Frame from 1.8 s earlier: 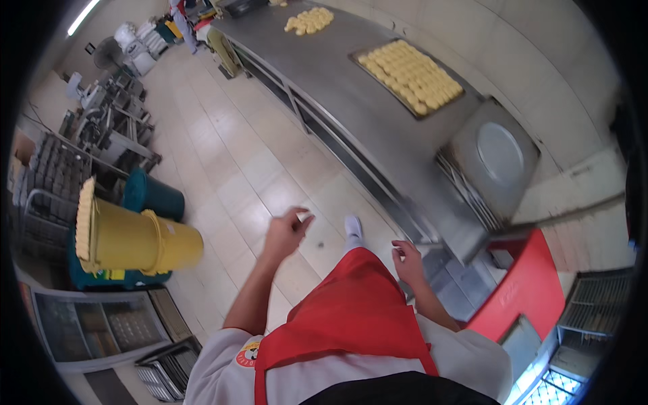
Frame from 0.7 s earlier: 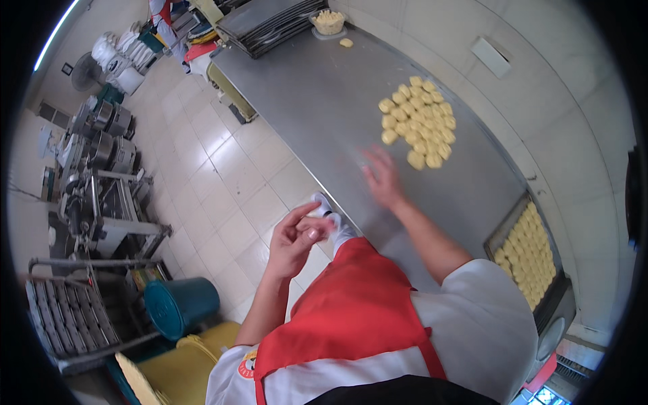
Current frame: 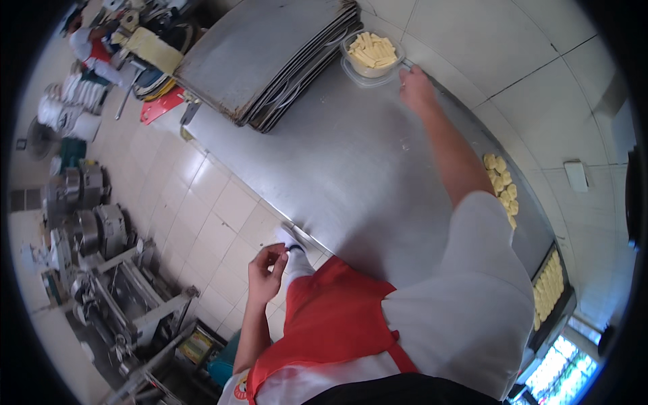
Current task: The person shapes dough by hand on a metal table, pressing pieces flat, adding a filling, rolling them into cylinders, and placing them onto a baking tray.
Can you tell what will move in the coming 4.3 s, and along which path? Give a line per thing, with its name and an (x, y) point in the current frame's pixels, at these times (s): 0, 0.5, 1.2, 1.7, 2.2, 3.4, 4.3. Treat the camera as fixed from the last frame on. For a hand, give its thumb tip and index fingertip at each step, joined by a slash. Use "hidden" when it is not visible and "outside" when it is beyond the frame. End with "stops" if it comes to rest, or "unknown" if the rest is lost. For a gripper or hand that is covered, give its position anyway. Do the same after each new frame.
pale yellow dough piece: (376, 144) (340, 195) (378, 170) (354, 178) (348, 187) (348, 187) (345, 198)
left hand: (285, 255)/(282, 246) (341, 160)/(334, 178) (303, 123)/(322, 143) (329, 196)/(345, 189) (356, 142)/(365, 127) (375, 94)/(377, 88) (360, 185)/(369, 179)
right hand: (405, 86)/(402, 78) (343, 191)/(352, 189) (348, 157)/(385, 156) (343, 212)/(353, 198) (367, 234)/(387, 208) (383, 150)/(391, 138) (367, 194)/(374, 180)

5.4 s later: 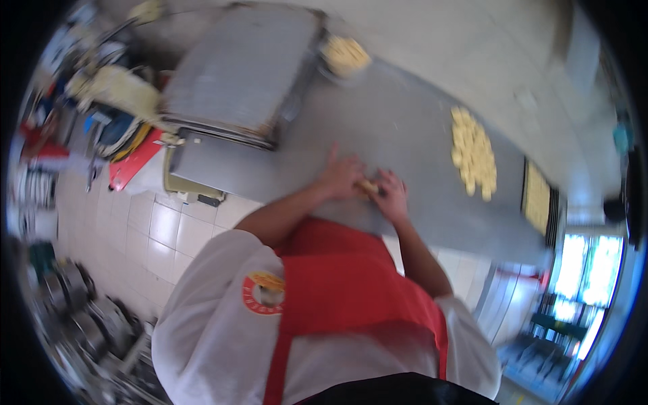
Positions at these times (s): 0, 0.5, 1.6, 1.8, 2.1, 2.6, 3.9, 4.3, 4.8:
pale yellow dough piece: (369, 187) (359, 184) (361, 198) (359, 198) (357, 200) (354, 198) (184, 88) stops
pale yellow dough piece: (471, 188) (471, 188) (471, 188) (471, 188) (471, 188) (471, 188) (471, 188) (471, 173) (398, 171)
left hand: (361, 191)/(363, 181) (351, 183)/(358, 170) (353, 201)/(358, 188) (351, 202)/(357, 188) (345, 203)/(343, 181) (346, 203)/(354, 187) (317, 175)/(329, 150) (435, 164)/(437, 156) (400, 147)/(390, 169)
right hand: (369, 194)/(373, 180) (362, 191)/(366, 177) (360, 206)/(364, 192) (358, 207)/(362, 194) (361, 209)/(372, 197) (357, 205)/(357, 189) (450, 195)/(464, 188) (464, 173)/(470, 170) (410, 153)/(399, 161)

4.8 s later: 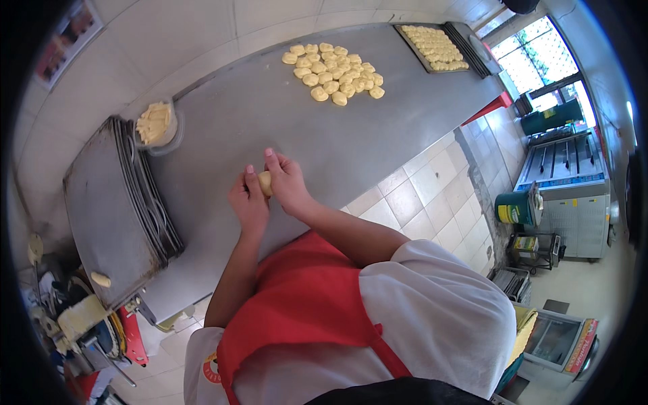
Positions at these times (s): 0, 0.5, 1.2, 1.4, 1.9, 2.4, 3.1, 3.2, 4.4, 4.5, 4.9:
pale yellow dough piece: (265, 183) (250, 232) (243, 186) (249, 190) (246, 194) (246, 194) (249, 195) (250, 192) (250, 197) (256, 200) (251, 197)
left hand: (247, 165)/(261, 183) (234, 212)/(240, 219) (257, 206)/(252, 188) (263, 228)/(256, 207) (168, 138)/(163, 132) (142, 141)/(140, 133) (234, 180)/(228, 177) (235, 182)/(227, 175) (247, 201)/(241, 185) (252, 209)/(247, 194) (251, 204)/(242, 185)
right hand: (263, 154)/(263, 168) (239, 196)/(244, 215) (268, 201)/(258, 185) (281, 213)/(265, 192) (307, 179)/(291, 156) (315, 160)/(301, 142) (242, 177)/(239, 169) (247, 175)/(241, 167) (258, 196)/(251, 187) stops

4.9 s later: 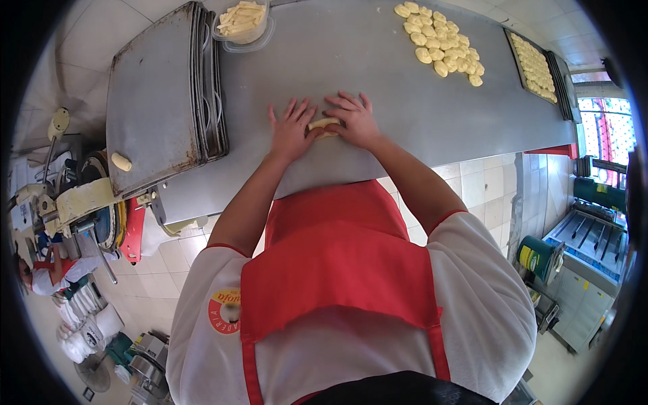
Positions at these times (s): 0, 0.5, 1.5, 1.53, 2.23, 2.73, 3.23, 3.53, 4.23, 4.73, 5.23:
pale yellow dough piece: (324, 125) (330, 135) (330, 141) (329, 141) (179, 157) (144, 140) stops
pale yellow dough piece: (441, 69) (441, 69) (441, 69) (441, 69) (441, 69) (441, 69) (441, 69) (437, 71) (379, 93) (320, 120) (322, 124)
left hand: (319, 132)/(317, 110) (324, 144)/(321, 122) (320, 154)/(309, 133) (319, 154)/(307, 134) (149, 192)/(113, 159) (135, 265)/(121, 241) (195, 203)/(198, 168) (313, 107)/(313, 82) (356, 95)/(350, 118) (292, 141)/(289, 132) (322, 169)/(320, 140)
right hand: (331, 133)/(326, 119) (334, 138)/(329, 122) (340, 148)/(343, 128) (340, 147)/(345, 128) (217, 156)/(195, 139) (157, 145)/(155, 119) (369, 92)/(376, 76) (437, 82)/(438, 68) (359, 89)/(354, 106) (335, 154)/(330, 153) (350, 159)/(335, 137)

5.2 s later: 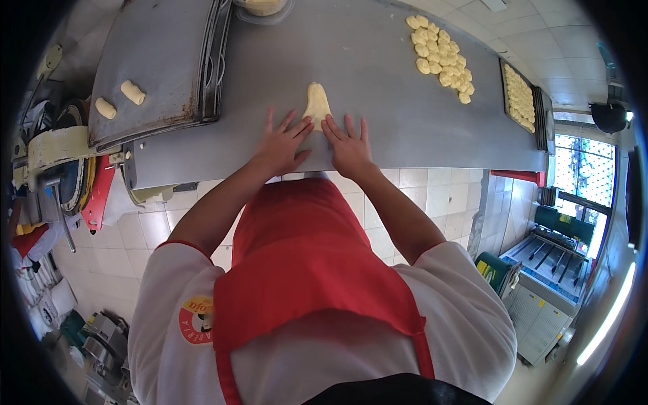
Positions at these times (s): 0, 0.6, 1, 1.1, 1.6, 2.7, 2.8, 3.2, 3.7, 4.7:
pale yellow dough piece: (317, 106) (317, 110) (317, 110) (317, 110) (317, 110) (314, 122) (320, 116) (313, 119) (317, 118) (319, 128)
left hand: (308, 151)/(311, 123) (305, 97)/(300, 87) outside outside (304, 35)/(306, 30) (300, 122)/(304, 104) (305, 116)/(308, 98) (302, 121)/(305, 102) (309, 122)/(312, 102) (312, 137)/(312, 117)
right hand: (336, 146)/(326, 122) (352, 155)/(334, 137) (389, 111)/(380, 96) (383, 100)/(375, 85) (336, 63)/(332, 55) (313, 125)/(311, 110) (314, 119)/(314, 104) (315, 125)/(317, 109) (317, 125)/(319, 107) (319, 140)/(319, 121)

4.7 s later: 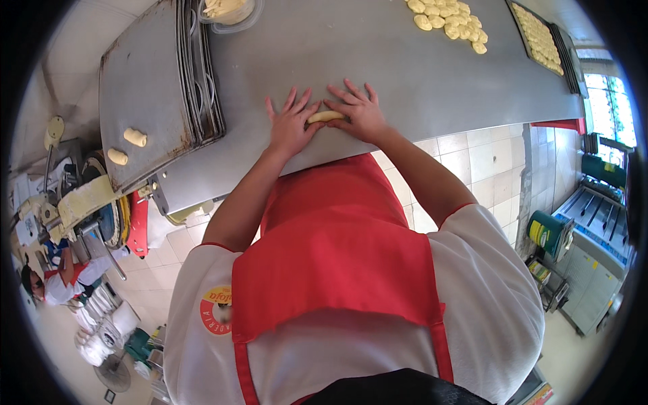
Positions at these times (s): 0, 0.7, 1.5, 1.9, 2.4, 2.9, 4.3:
pale yellow dough piece: (326, 116) (325, 123) (147, 122) (157, 115) stops
pale yellow dough piece: (452, 30) (452, 30) (452, 30) (452, 30) (452, 30) (448, 33) (325, 87)
left hand: (325, 126)/(321, 106) (314, 135)/(299, 117) (93, 219)/(72, 205) (117, 179)/(103, 158) (238, 78)/(233, 59) (388, 38)/(392, 33) (328, 134)/(329, 109)
right hand: (332, 128)/(328, 108) (341, 129)/(346, 112) (169, 119)/(162, 96) (173, 120)/(164, 95) (437, 50)/(446, 40) (455, 44)/(453, 36) (353, 126)/(341, 101)

